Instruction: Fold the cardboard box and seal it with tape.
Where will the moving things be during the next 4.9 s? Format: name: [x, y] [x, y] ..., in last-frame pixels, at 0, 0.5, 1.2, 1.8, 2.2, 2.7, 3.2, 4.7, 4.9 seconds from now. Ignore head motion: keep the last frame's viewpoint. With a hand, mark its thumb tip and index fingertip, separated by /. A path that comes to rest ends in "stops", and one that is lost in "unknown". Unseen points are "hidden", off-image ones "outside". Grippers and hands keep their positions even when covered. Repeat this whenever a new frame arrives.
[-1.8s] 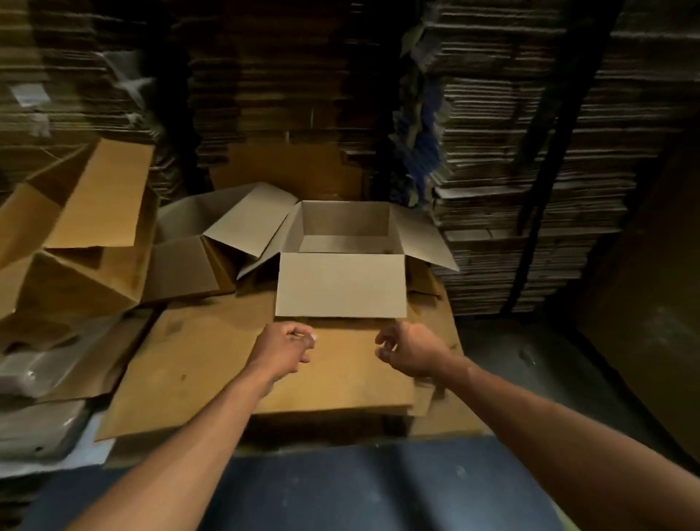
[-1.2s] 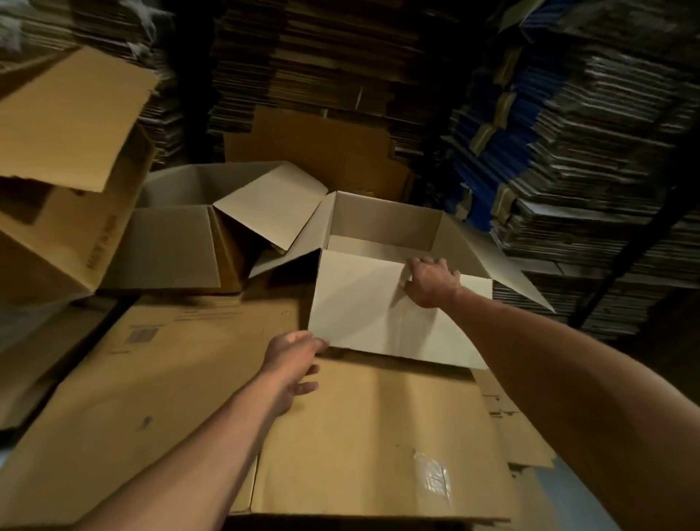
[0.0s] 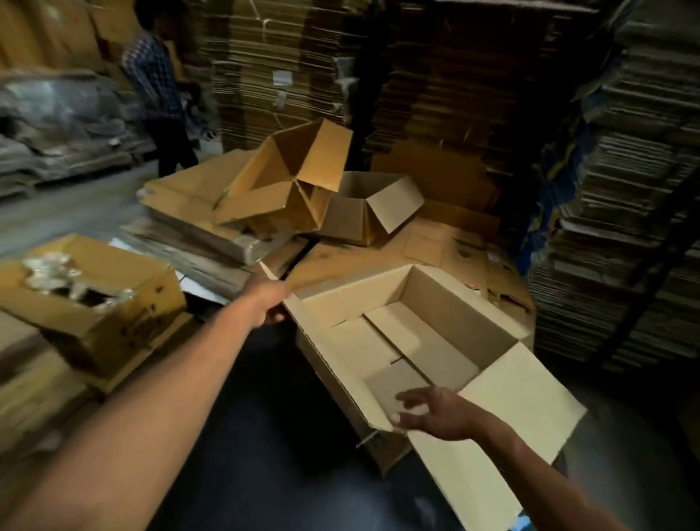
brown cardboard box: [410, 361] [362, 403] [360, 427] [346, 452] [344, 458] [350, 455] [338, 475] [325, 475] [317, 488]
left hand: [289, 297]/[290, 292] [323, 318]/[322, 312] [341, 424]/[328, 393] [348, 431]/[328, 377] [369, 497]/[370, 430] [360, 460]/[349, 389] [270, 391]/[268, 337] [336, 436]/[286, 427] [305, 464]/[286, 434]
right hand: [390, 416]/[397, 397] [260, 471]/[278, 441] [454, 476]/[524, 467] outside/[445, 505] outside/[441, 499] outside/[445, 491] [429, 504]/[420, 451] [432, 482]/[438, 465] outside/[419, 514]

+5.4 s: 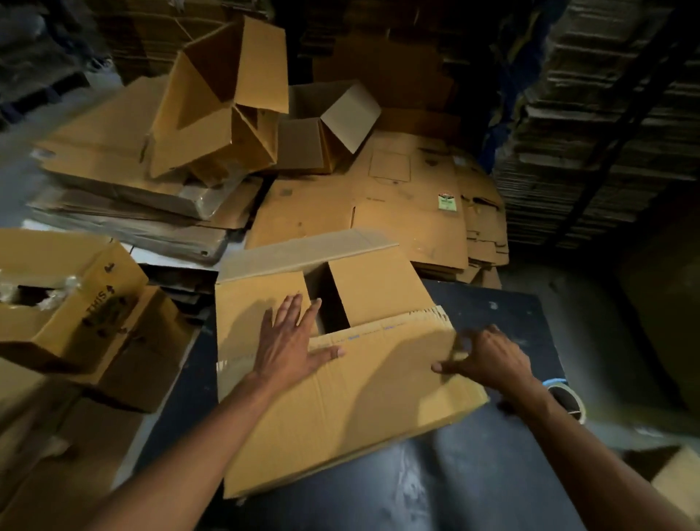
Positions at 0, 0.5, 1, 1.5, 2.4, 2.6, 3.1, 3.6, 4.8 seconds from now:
brown cardboard box: [339, 356] [322, 361] [321, 357] [325, 375] [357, 399] [364, 398] [435, 415] [429, 421] [413, 406]
blue tape dispenser with tape roll: [561, 400] [561, 400] [561, 400] [561, 400] [548, 404] [544, 408] [530, 352] [416, 363] [370, 374]
left hand: [345, 346]/[315, 299] [341, 350]/[321, 296] [347, 365]/[323, 305] [348, 364]/[327, 302] [387, 392]/[384, 379] [387, 391]/[386, 378] [457, 393]/[456, 381] [359, 393]/[346, 351] [301, 364]/[306, 373]
right hand: [430, 369]/[457, 339] [417, 277]/[423, 289] [430, 210]/[408, 241] [418, 305]/[434, 288] [554, 395]/[531, 365] [550, 395]/[530, 383] [549, 361]/[550, 324] [419, 389]/[420, 343] [376, 397]/[366, 343]

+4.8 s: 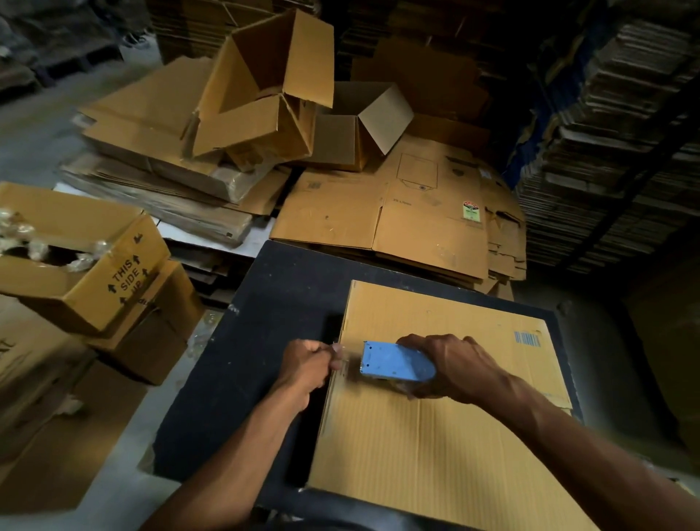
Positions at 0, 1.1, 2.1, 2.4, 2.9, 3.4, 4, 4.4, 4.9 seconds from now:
brown cardboard box: [443, 400] [426, 395] [453, 404] [462, 408] [468, 411] [475, 415] [477, 418] [435, 406] [425, 402]
blue tape dispenser with tape roll: [399, 366] [366, 361] [422, 369] [456, 381] [457, 389] [526, 409] [525, 410] [482, 406] [529, 422]
left hand: [335, 348]/[339, 357] [328, 359]/[329, 380] [372, 404]/[351, 347] [383, 408]/[355, 347] [417, 422]/[403, 353] [419, 426]/[405, 354] [456, 447]/[429, 363] [438, 446]/[433, 379] [426, 447]/[417, 376]
right hand: [407, 387]/[400, 335] [381, 385]/[377, 336] [435, 382]/[398, 348] [463, 393]/[431, 362] [465, 394]/[435, 366] [541, 415]/[501, 384] [534, 417]/[502, 391] [488, 409]/[470, 393] [545, 426]/[523, 411]

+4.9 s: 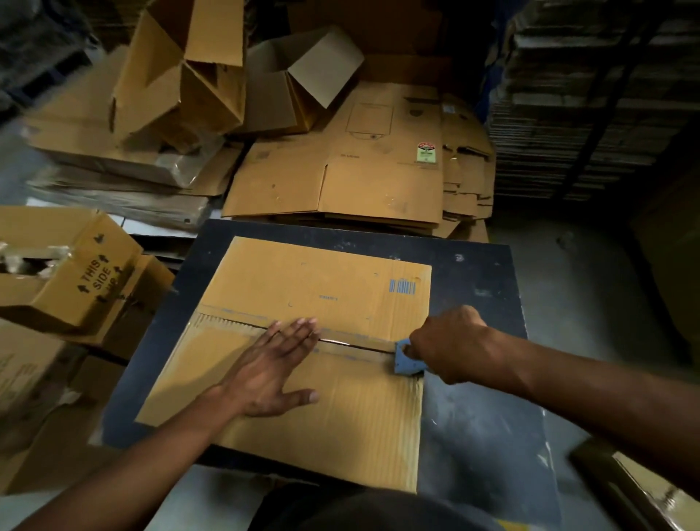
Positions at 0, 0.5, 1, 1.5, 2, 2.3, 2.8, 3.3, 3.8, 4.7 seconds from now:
brown cardboard box: [306, 350] [295, 351] [298, 348] [302, 345] [309, 345] [314, 351] [328, 348] [320, 350] [320, 350] [287, 322]
blue tape dispenser with tape roll: [413, 357] [417, 358] [464, 365] [460, 376] [481, 412] [479, 402] [475, 390] [486, 389] stops
left hand: [319, 393]/[316, 328] [429, 413]/[389, 349] [430, 404]/[391, 341] [432, 410]/[427, 345] [433, 413]/[432, 358] [442, 417]/[425, 372] [454, 376]/[456, 351] [417, 331]/[420, 308] [420, 332]/[421, 309] [114, 274]/[155, 276]
right hand: [434, 359]/[417, 347] [452, 371]/[426, 346] [504, 379]/[459, 349] [489, 373]/[472, 362] [496, 411]/[483, 395] [507, 398]/[476, 378] [498, 362]/[493, 344] [443, 354]/[430, 350] [440, 346]/[434, 341] [192, 270]/[201, 245]

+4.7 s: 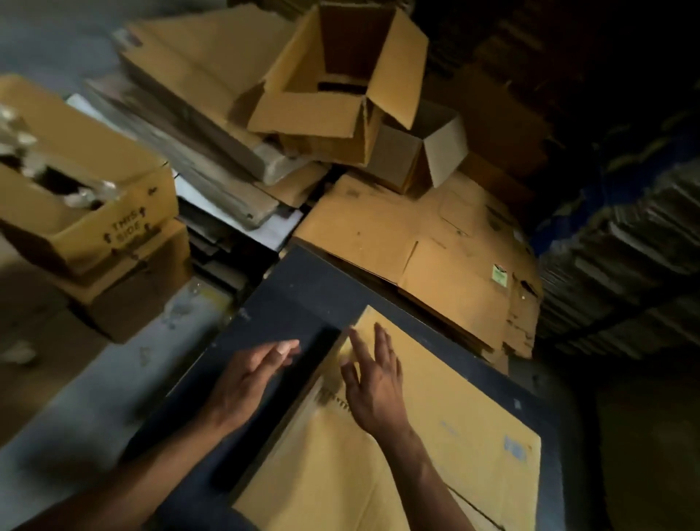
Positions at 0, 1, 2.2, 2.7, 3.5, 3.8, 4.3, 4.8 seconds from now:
brown cardboard box: [399, 443] [381, 417] [438, 435] [453, 439] [451, 432] stops
blue tape dispenser with tape roll: outside outside outside outside [511, 519] [430, 503] outside [403, 530]
left hand: [281, 342]/[297, 342] [338, 344]/[346, 324] outside/[471, 496] outside/[490, 496] [531, 515]/outside [432, 513]/[437, 523] [312, 530]/outside [311, 516]/outside
right hand: [344, 357]/[352, 326] [372, 342]/[386, 319] outside outside outside outside/[476, 516] outside outside

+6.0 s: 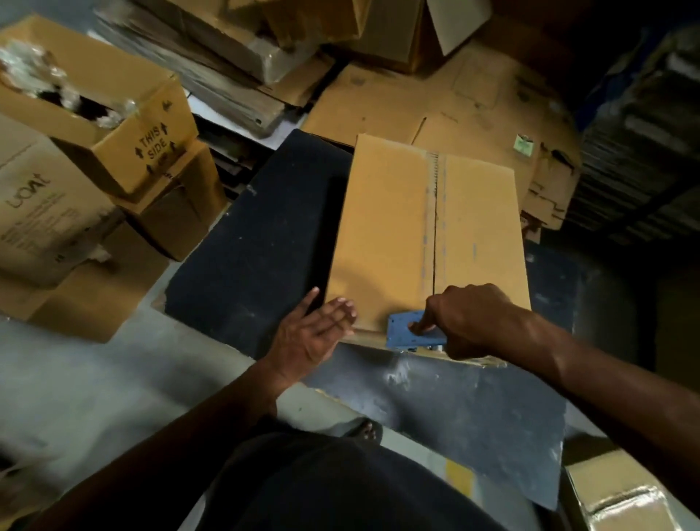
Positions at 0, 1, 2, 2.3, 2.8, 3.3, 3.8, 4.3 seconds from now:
brown cardboard box: [432, 246] [440, 257] [438, 260] [444, 263] [444, 267] [460, 275] [487, 282] [504, 292]
blue tape dispenser with tape roll: [418, 332] [473, 354] [547, 375] [575, 382] [631, 397] [592, 400] [556, 390] [567, 408]
left hand: [345, 321]/[352, 307] [397, 338]/[414, 325] [470, 384]/[490, 346] [477, 383]/[495, 347] [472, 387]/[494, 348] [506, 391]/[500, 352] [549, 407]/[525, 365] [574, 417]/[539, 378]
right hand: [442, 337]/[412, 313] [492, 358]/[477, 333] [577, 384]/[556, 358] [612, 404]/[573, 369] [657, 422]/[619, 377] [614, 407]/[582, 385] [562, 383]/[562, 371] [585, 403]/[556, 386]

